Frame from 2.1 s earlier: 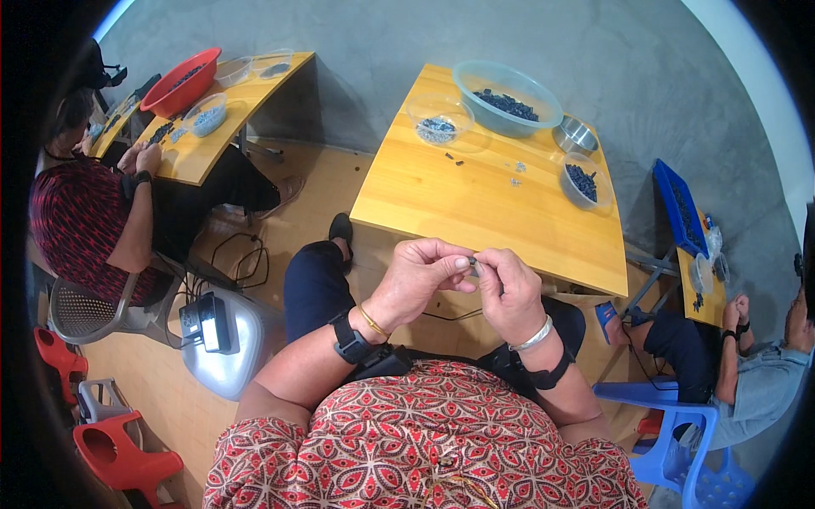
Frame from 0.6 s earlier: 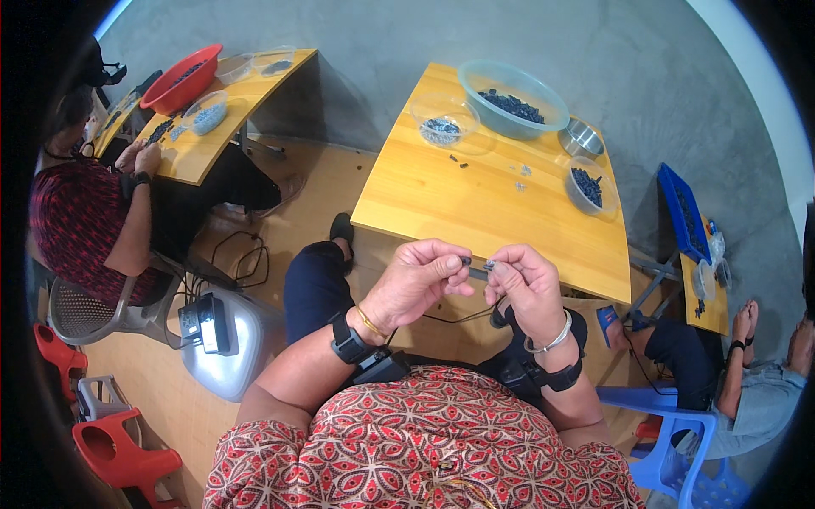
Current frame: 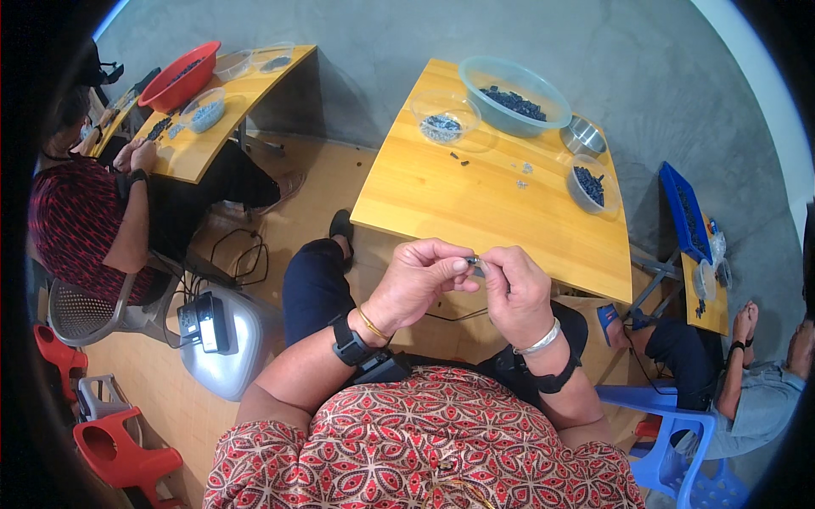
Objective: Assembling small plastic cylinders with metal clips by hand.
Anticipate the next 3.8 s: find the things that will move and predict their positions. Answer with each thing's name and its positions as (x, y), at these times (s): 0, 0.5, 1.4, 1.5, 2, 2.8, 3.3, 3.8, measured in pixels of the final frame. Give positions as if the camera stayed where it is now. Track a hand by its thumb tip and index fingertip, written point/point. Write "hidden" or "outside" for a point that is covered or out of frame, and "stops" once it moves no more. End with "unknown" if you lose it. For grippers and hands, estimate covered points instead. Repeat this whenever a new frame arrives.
tiny black plastic plug: hidden hidden (492, 262) (492, 263) (486, 267) (479, 273) hidden hidden
right hand: (489, 266)/(489, 261) (488, 280)/(486, 269) (496, 266)/(494, 263) (497, 268)/(495, 264) (493, 269)/(493, 265) (489, 276)/(486, 280) (481, 274)/(478, 275) (488, 274)/(486, 268)

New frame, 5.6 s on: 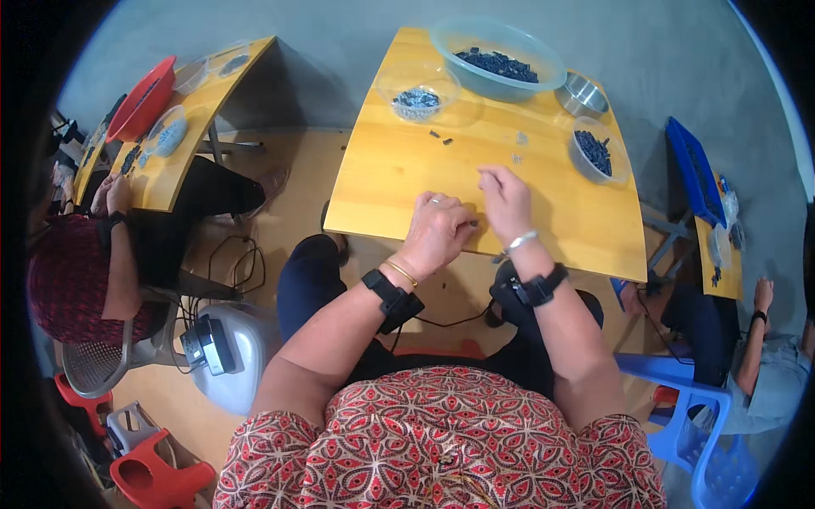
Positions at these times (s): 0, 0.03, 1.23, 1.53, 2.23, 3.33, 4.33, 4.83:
small black plastic cylinder: (474, 224) (473, 224) (477, 227) (478, 228) (493, 258) hidden hidden hidden
left hand: (466, 230)/(467, 226) (466, 229)/(466, 227) (454, 208)/(453, 219) (462, 228)/(470, 239) (475, 264)/(479, 265) (446, 192)/(454, 191) (389, 192)/(394, 183) (391, 193)/(396, 184)
right hand: (486, 186)/(481, 184) (482, 179)/(476, 177) (479, 216)/(479, 204) (481, 240)/(487, 232) (502, 264)/(499, 256) (616, 162)/(615, 157) (483, 80)/(491, 57) (491, 106)/(485, 83)

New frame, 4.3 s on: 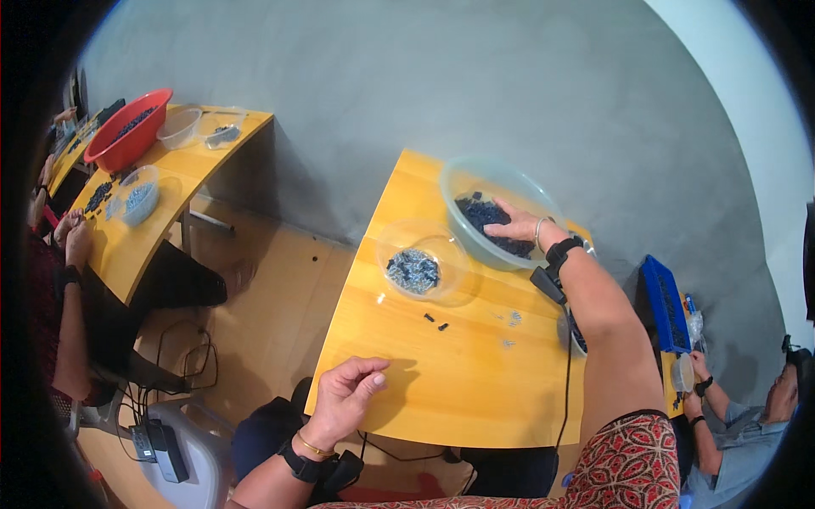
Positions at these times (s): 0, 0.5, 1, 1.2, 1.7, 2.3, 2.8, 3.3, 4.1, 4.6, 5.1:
handful of black plastic cylinders: hidden hidden hidden (501, 219) (525, 196) (555, 210) (492, 314) (441, 327) (443, 340) (444, 335) (446, 342)
right hand: (484, 233)/(493, 200) (485, 261)/(481, 228) (486, 244)/(484, 236) (490, 228)/(493, 228) (510, 202)/(512, 199) (545, 193)/(546, 193) (482, 286)/(483, 288) (434, 321)/(441, 315) (465, 318)/(458, 294) (478, 293)/(477, 279) (451, 321)/(462, 294)

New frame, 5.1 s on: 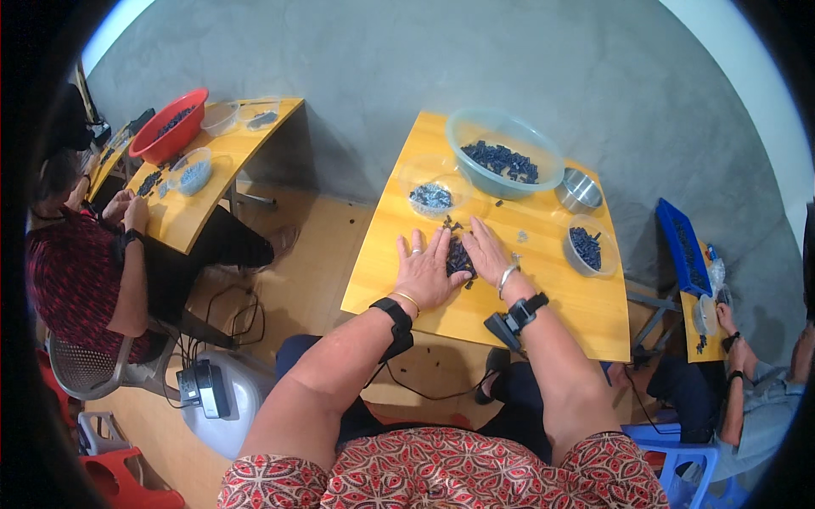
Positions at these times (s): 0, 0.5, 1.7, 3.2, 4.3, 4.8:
handful of black plastic cylinders: (458, 256) (456, 236) stops
left hand: (467, 276)/(442, 231) (445, 288)/(421, 247) (444, 289)/(417, 245) (463, 295)/(471, 290) (465, 292)/(477, 292) (469, 296)/(473, 301)
right hand: (462, 240)/(473, 221) (458, 289)/(477, 254) (475, 284)/(489, 255) (503, 243)/(501, 238) (495, 259)/(497, 257) (477, 302)/(472, 291)

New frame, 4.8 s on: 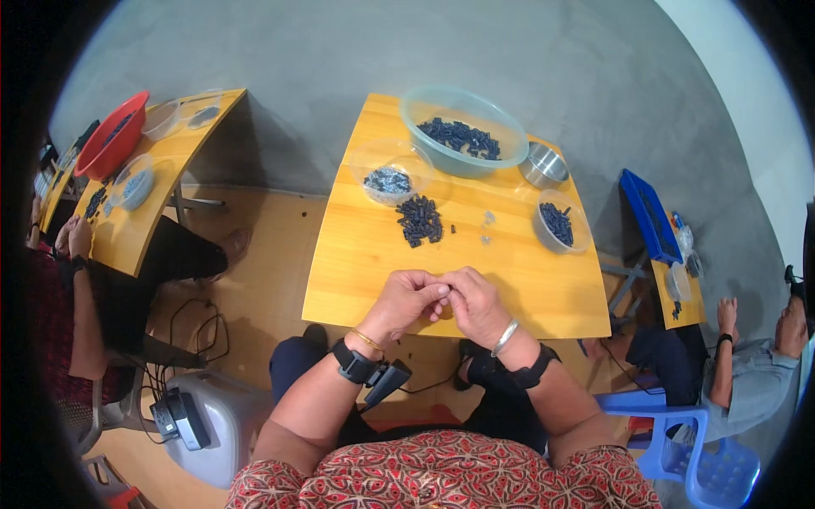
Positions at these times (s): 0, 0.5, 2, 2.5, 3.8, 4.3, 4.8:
small black plastic cylinder: hidden (445, 280) (426, 269) (429, 273) (435, 274) stops
left hand: (442, 287)/(447, 293) (437, 287)/(445, 285) (423, 275)/(427, 265) (424, 279)/(430, 270) (428, 280)/(435, 274) stops
right hand: (452, 293)/(445, 283) (491, 226)/(495, 225) (450, 276)/(449, 269) (448, 275)/(449, 272) (447, 274)/(445, 273) (448, 290)/(439, 268) (453, 291)/(441, 270)

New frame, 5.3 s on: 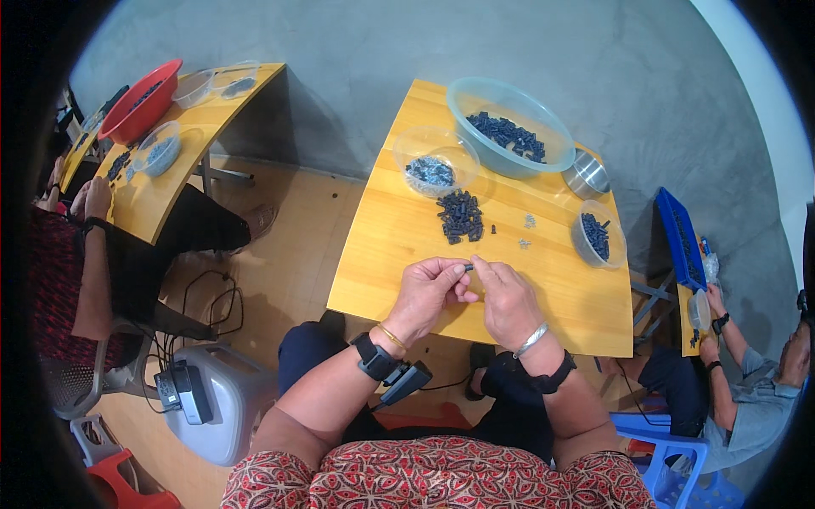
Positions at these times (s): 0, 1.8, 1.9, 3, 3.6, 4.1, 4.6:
small black plastic cylinder: (469, 267) (464, 272) (464, 272) (467, 280) (469, 281) (474, 282) (475, 293)
left hand: (458, 269)/(469, 268) (453, 270)/(465, 270) (453, 270)/(464, 270) (456, 279)/(465, 277) (460, 280)/(468, 282) (467, 284)/(472, 279) (468, 300)/(471, 293)
right hand: (486, 293)/(476, 261) (483, 275)/(479, 272) (482, 275)/(479, 272) (478, 283)/(477, 281) (477, 282)/(471, 280) (475, 293)/(478, 289) (480, 302)/(483, 303)

